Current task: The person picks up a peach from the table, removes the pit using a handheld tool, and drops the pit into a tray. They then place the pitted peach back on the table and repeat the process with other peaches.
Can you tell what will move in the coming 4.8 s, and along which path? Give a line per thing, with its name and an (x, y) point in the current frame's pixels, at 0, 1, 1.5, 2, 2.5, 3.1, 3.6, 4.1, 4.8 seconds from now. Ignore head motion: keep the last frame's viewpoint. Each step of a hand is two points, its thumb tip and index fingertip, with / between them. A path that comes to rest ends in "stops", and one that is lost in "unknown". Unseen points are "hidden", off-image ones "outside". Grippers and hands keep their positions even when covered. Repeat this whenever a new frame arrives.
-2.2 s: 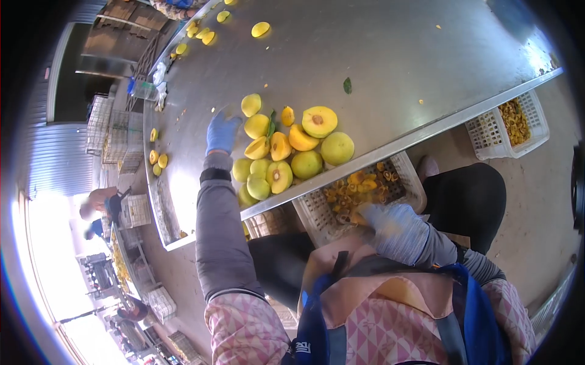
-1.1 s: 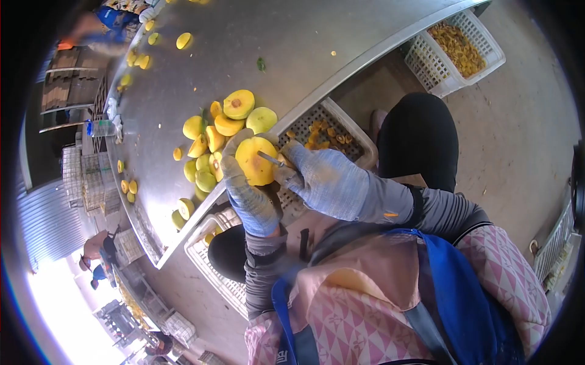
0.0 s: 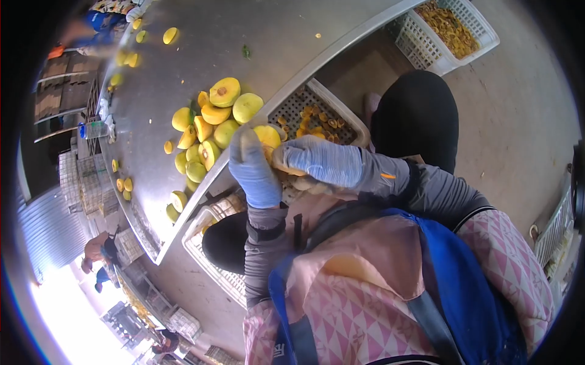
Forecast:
metal pitting tool with wooden handle: (282, 166) (275, 171) (271, 164) (265, 170) (269, 169) (261, 172) (265, 171) (265, 171) (252, 147)
yellow-green peach half with pit: (183, 119) (183, 119) (183, 116) (169, 142) (193, 164) stops
green peach half: (174, 213) (174, 213) (174, 213) (174, 213) (174, 213) (170, 204) (164, 206) (164, 212) (164, 212)
yellow-green peach half: (182, 162) (182, 162) (182, 162) (182, 162) (182, 162) (182, 162) (182, 162) (176, 160) (239, 168)
left hand: (254, 132)/(257, 122) (167, 178)/(163, 172) (189, 119)/(179, 109) (148, 148)/(167, 127) (156, 190)/(154, 180) (179, 209)/(166, 195) (162, 201)/(167, 188) (179, 164)/(171, 149) (212, 169)/(223, 142)
right hand: (276, 157)/(284, 177) (286, 183)/(285, 166) (282, 182)/(284, 158) (275, 184)/(276, 163) (274, 183)/(281, 163) (264, 186)/(269, 164) (268, 185)/(273, 166) (272, 186)/(276, 165) (249, 174)/(248, 143)

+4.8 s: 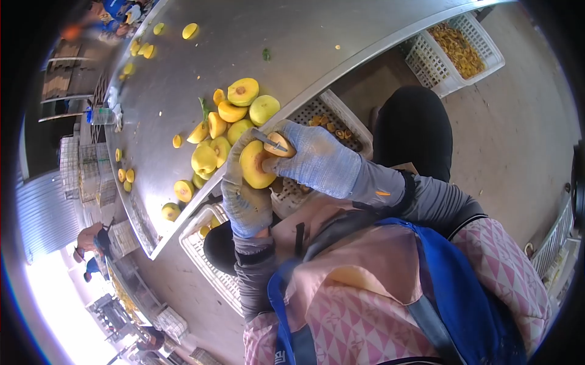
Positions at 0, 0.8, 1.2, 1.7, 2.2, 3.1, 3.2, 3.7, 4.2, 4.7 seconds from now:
metal pitting tool with wooden handle: (273, 144) (289, 136) (277, 153) (278, 163) (281, 172) (281, 171) (281, 168) (290, 168) (289, 177) (288, 177)
yellow-green peach half with pit: (204, 159) (204, 159) (204, 159) (204, 159) (204, 159) (204, 159) (204, 159) (204, 159) (204, 159) (181, 166)
yellow-green peach half: (258, 164) (267, 163) (257, 155) (263, 156) (268, 162) (274, 158) (276, 155) (221, 207) hidden hidden
left hand: (231, 162)/(244, 137) (243, 154)/(263, 140) (226, 154)/(250, 128) (246, 152)/(253, 134) (233, 152)/(265, 138) (253, 141)/(270, 139) (254, 140)/(272, 138) (187, 198)/(216, 186) (183, 206)/(174, 201) (166, 163)/(175, 157)
right hand: (268, 170)/(269, 141) (290, 160)/(295, 139) (281, 169)/(288, 153) (281, 176)/(288, 156) (283, 186)/(293, 172) (286, 182)/(296, 174) (286, 175)/(294, 170) (293, 179)/(294, 164) (292, 188)/(298, 173) (294, 189)/(297, 171)

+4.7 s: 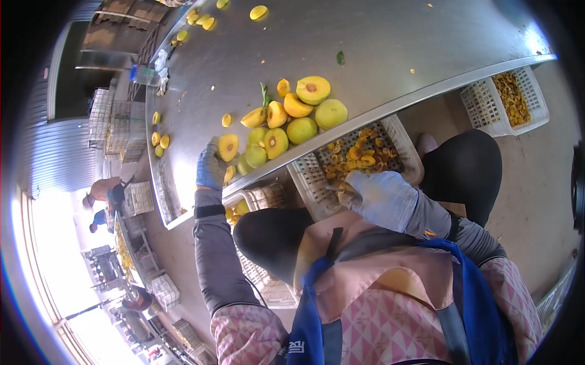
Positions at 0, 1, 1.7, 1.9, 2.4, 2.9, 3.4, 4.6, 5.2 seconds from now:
metal pitting tool with wooden handle: (346, 188) (351, 186) (352, 189) (350, 187) (345, 164) (349, 167) (346, 180) (347, 182) (349, 187)
yellow-green peach half: (276, 143) (276, 143) (276, 140) (282, 138) (329, 167) (336, 166) (340, 174) (347, 175) (349, 174)
left hand: (212, 140)/(222, 136) (260, 134)/(258, 120) (276, 146)/(265, 125) (281, 145)/(268, 130) (300, 151)/(322, 136) (328, 155)/(322, 139) (312, 146)/(336, 146) (335, 158)/(344, 150) (334, 161)/(340, 156)
right hand: (349, 201)/(355, 185) (356, 205)/(359, 186) (357, 206)/(362, 188) (355, 200)/(358, 184) (348, 179)/(354, 164) (349, 183)/(360, 169) (347, 197)/(358, 183) (347, 195)/(344, 188) (349, 203)/(355, 198)

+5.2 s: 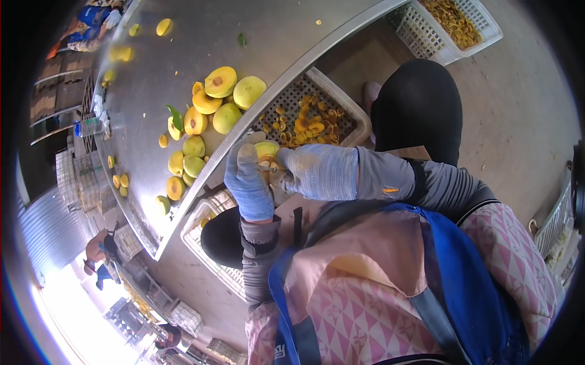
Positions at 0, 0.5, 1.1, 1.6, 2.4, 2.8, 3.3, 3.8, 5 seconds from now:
metal pitting tool with wooden handle: (273, 167) (278, 178) (276, 161) (287, 169) (289, 167) (282, 157) (260, 150) (264, 148) (265, 149)
yellow-green peach half: (266, 154) (266, 157) (267, 150) (256, 167) hidden hidden hidden hidden hidden
yellow-green peach half: (228, 118) (228, 118) (228, 118) (228, 118) (228, 118) (227, 111) (226, 152) (245, 154) (249, 149)
left hand: (244, 147)/(256, 138) (241, 159)/(249, 137) (242, 147)/(257, 134) (233, 157)/(252, 144) (173, 226)/(169, 221) (238, 114)/(214, 114) (195, 148)/(226, 126) (209, 151)/(223, 132) (221, 158)/(229, 134)
right hand: (276, 184)/(287, 176) (280, 175)/(286, 195) (275, 166)/(282, 169) (286, 164)/(295, 187) (292, 170)/(296, 156) (287, 170)/(292, 154) (267, 168)/(274, 145) (266, 162)/(275, 139) (271, 164)/(282, 147)

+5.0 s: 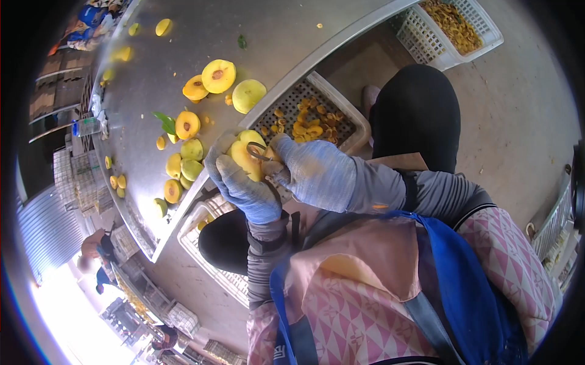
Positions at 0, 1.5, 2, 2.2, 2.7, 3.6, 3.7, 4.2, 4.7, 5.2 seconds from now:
metal pitting tool with wooden handle: (264, 154) (266, 189) (267, 153) (269, 153) (273, 162) (273, 163) (274, 163) (274, 160) (270, 162) (271, 191)
yellow-green peach half: (249, 154) (249, 159) (252, 150) (254, 150) (261, 159) (262, 160) (263, 160) (262, 157) (254, 161) (245, 162)
left hand: (219, 164)/(228, 139) (219, 148)/(245, 137) (218, 160)/(232, 134) (227, 163)/(234, 136) (232, 163)/(246, 141) (233, 150)/(255, 141) (236, 149)/(259, 142) (232, 144)/(252, 133) (212, 150)/(249, 135) (212, 148)/(242, 136)
right hand: (270, 170)/(281, 153) (274, 196)/(277, 178) (270, 171)/(282, 150) (270, 172)/(279, 153) (276, 181)/(286, 158) (278, 183)/(283, 153) (279, 183)/(284, 152) (285, 173)/(284, 156) (270, 180)/(285, 157) (279, 201)/(279, 179)

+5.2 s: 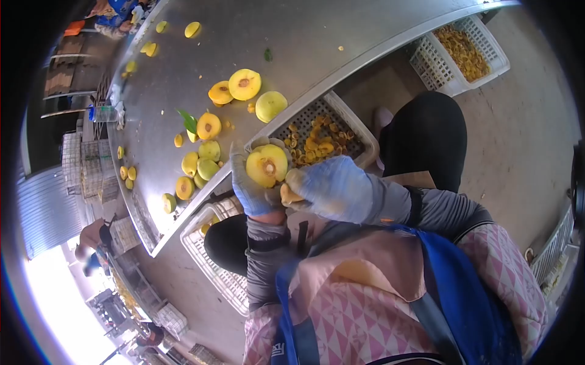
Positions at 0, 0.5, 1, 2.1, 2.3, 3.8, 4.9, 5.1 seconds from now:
metal pitting tool with wooden handle: (288, 193) (291, 162) (286, 162) (293, 179) (292, 169) (289, 176) (300, 186) (302, 184)
yellow-green peach half: (267, 165) (260, 166) (273, 162) (284, 173) (283, 161) (284, 163) hidden hidden
left hand: (236, 149)/(266, 142) (234, 161)/(252, 144) (239, 160)/(264, 140) (257, 150)/(285, 149) (247, 156)/(278, 140) (265, 163)/(273, 149) (179, 173)/(173, 164) (194, 171)/(190, 150)
right hand: (295, 203)/(296, 184) (288, 177)/(293, 164) (287, 182)/(297, 166) (295, 194)/(303, 176) (287, 182)/(294, 172) (292, 184)/(303, 178) (305, 191)/(310, 177) (298, 188)/(308, 173)

